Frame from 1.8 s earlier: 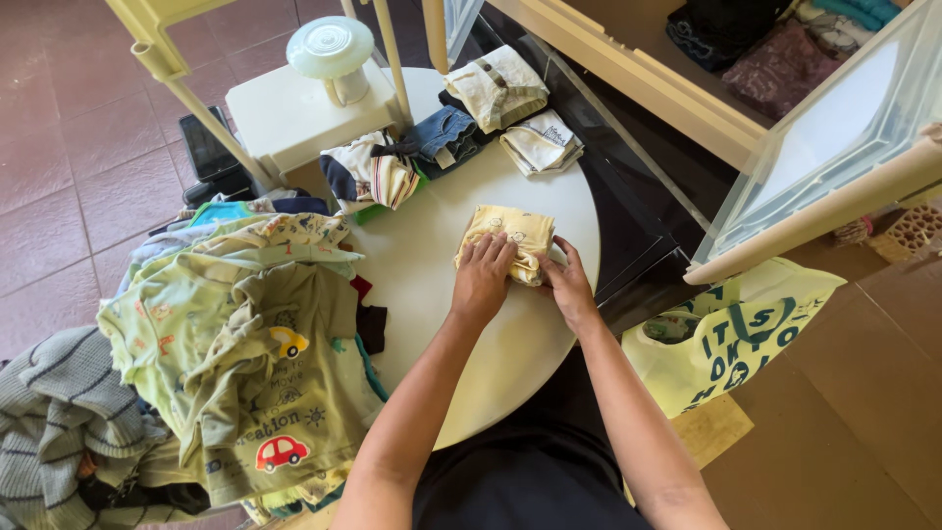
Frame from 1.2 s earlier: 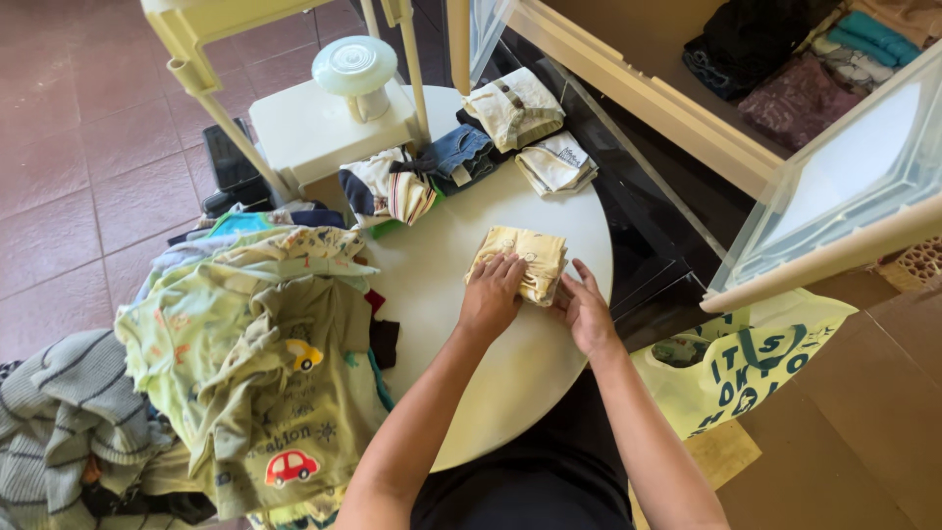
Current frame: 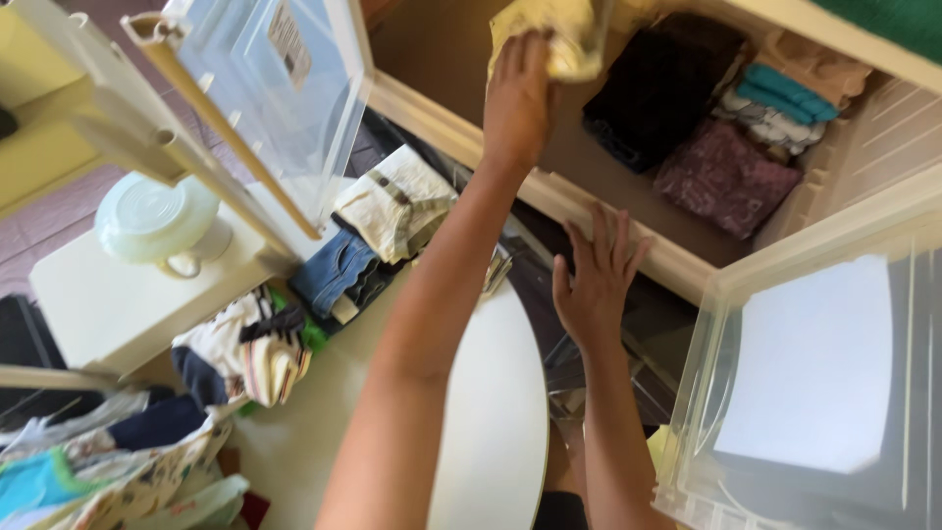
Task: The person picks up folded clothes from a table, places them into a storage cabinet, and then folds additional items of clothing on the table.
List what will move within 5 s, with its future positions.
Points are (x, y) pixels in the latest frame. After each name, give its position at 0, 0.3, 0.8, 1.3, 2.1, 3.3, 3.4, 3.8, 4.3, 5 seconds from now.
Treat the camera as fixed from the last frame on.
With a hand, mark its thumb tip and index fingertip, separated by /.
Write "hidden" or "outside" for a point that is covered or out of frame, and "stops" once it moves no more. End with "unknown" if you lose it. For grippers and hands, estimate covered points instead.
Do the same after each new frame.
folded yellow clothes: (548, 37) (561, 86) (576, 47) (595, 36) stops
folded cream buttoned shirt stack: (395, 206) (395, 206) (395, 206) (395, 206) (395, 206) (395, 206) (395, 206) (395, 206) (395, 206) (412, 193)
left hand: (552, 78)/(541, 30) (545, 110)/(555, 88) (570, 97)/(563, 73) (580, 97)/(579, 81) (463, 258)/(480, 241) (440, 386)/(437, 357) (439, 386)/(436, 356) (437, 384)/(434, 356) (389, 239)/(379, 220) (382, 195)/(358, 188)
right hand: (561, 253)/(569, 224) (560, 253)/(568, 224) (558, 252)/(564, 226) (555, 253)/(566, 224) (553, 267)/(560, 237) (477, 390)/(485, 349) stops

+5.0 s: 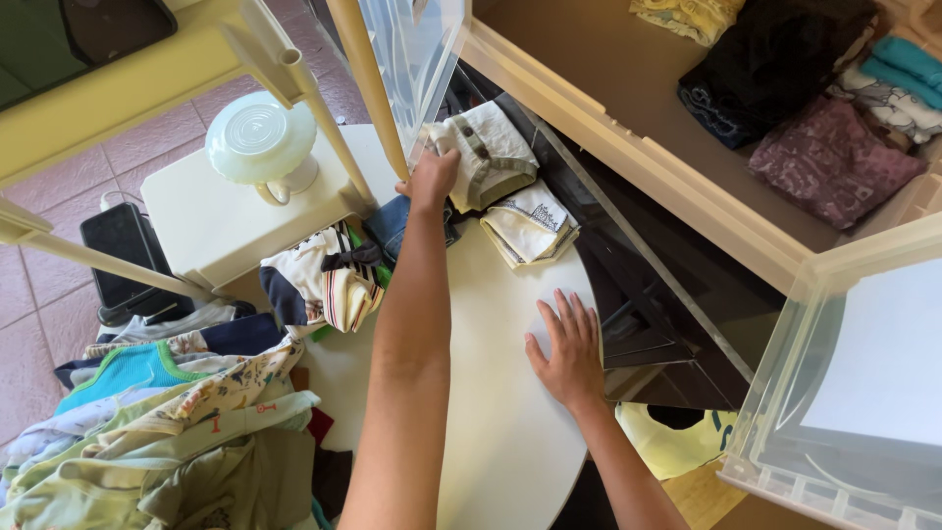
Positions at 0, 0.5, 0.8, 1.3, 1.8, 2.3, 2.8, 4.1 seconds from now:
folded cream buttoned shirt stack: (483, 155) (507, 158) (523, 246) (509, 357) (507, 362) (509, 356) (519, 327) (602, 51)
left hand: (455, 153)/(431, 146) (486, 157)/(454, 132) (493, 244)/(470, 212) (486, 345)/(450, 310) (480, 373)/(461, 356) (480, 360)/(461, 347) (480, 361)/(469, 319) (648, 114)/(649, 91)
right hand: (529, 337)/(542, 300) (531, 336)/(545, 302) (546, 325)/(556, 298) (560, 360)/(555, 332) (547, 369)/(545, 342) (541, 380)/(552, 345) (564, 353)/(566, 315) (645, 131)/(649, 139)

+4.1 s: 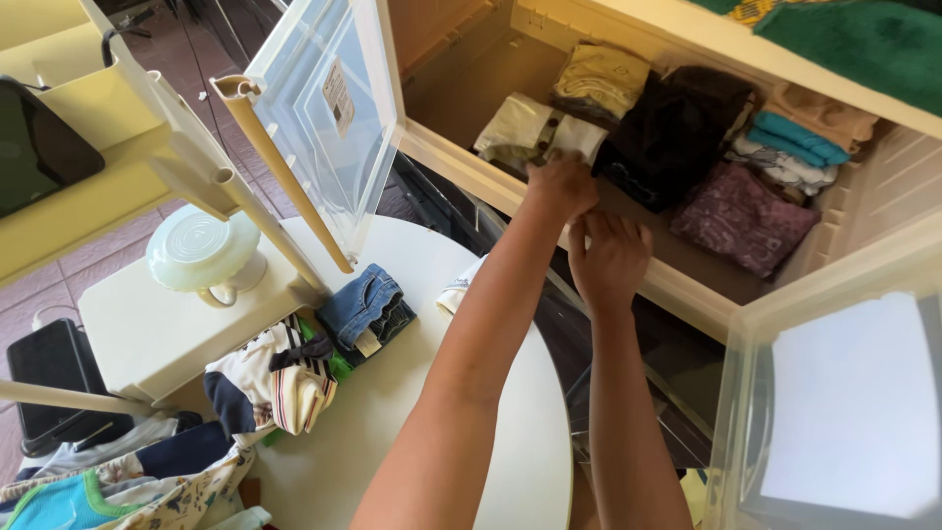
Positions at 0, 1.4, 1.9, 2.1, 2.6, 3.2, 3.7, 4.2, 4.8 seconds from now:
folded cream buttoned shirt stack: (539, 137) (483, 119) stops
folded white cloth with gray trim: (459, 291) (490, 354) (488, 379) (495, 391) (539, 376) (700, 211) (770, 233) (760, 228) (760, 228)
folded blue denim shorts: (365, 311) (365, 311) (365, 311) (365, 311) (365, 311) (365, 311) (365, 311) (365, 311) (427, 341)
left hand: (586, 192)/(585, 171) (499, 395)/(493, 377) (473, 399)/(444, 380) (487, 406)/(460, 379) (511, 403)/(491, 345) (682, 220)/(673, 164) (733, 248)/(749, 227) (551, 333)/(573, 316) (437, 390)/(442, 354)
right hand: (583, 214)/(588, 219) (520, 379)/(523, 355) (518, 417)/(523, 386) (524, 421)/(527, 390) (568, 396)/(574, 365) (538, 413)/(530, 394) (530, 434)/(535, 409) (531, 421)/(525, 413) (519, 439)/(515, 428)

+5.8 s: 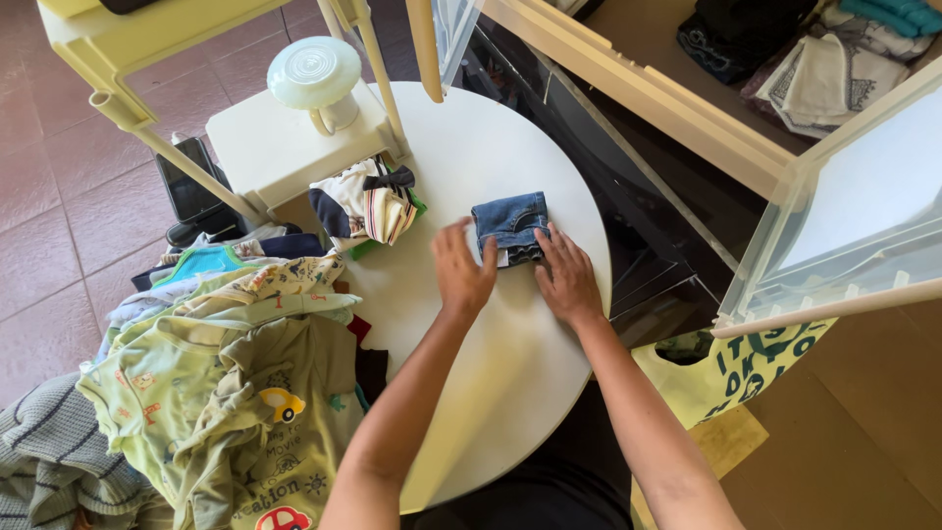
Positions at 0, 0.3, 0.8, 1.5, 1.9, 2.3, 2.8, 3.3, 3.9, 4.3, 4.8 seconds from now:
folded blue denim shorts: (511, 227) (511, 226) (614, 61) outside outside outside hidden hidden outside outside outside
left hand: (496, 241)/(487, 220) (506, 243)/(476, 232) (585, 82)/(574, 67) outside outside outside outside outside outside outside outside
right hand: (538, 268)/(539, 227) (535, 266)/(537, 229) (645, 163)/(666, 130) (676, 123)/(727, 91) (662, 139)/(730, 92) (662, 127)/(735, 88) (663, 129)/(728, 92) (667, 125)/(733, 88) (667, 122)/(731, 92) stops

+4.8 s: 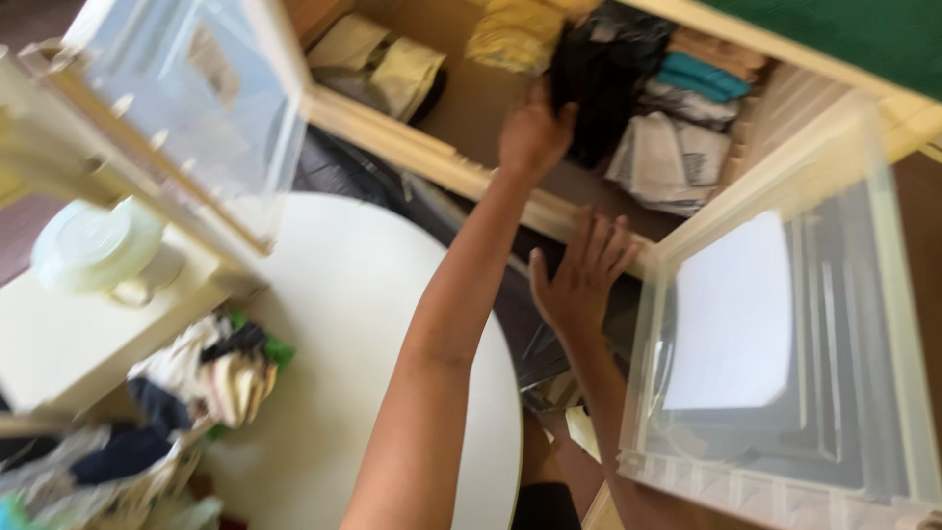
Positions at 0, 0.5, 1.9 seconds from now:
striped white, navy and green clothes bundle: (206, 375) (206, 375) (312, 381)
left hand: (572, 103)/(544, 77) (394, 355)/(394, 336) (290, 413)/(267, 388)
right hand: (538, 248)/(590, 209) (508, 319)/(521, 282) (417, 424)/(418, 391)

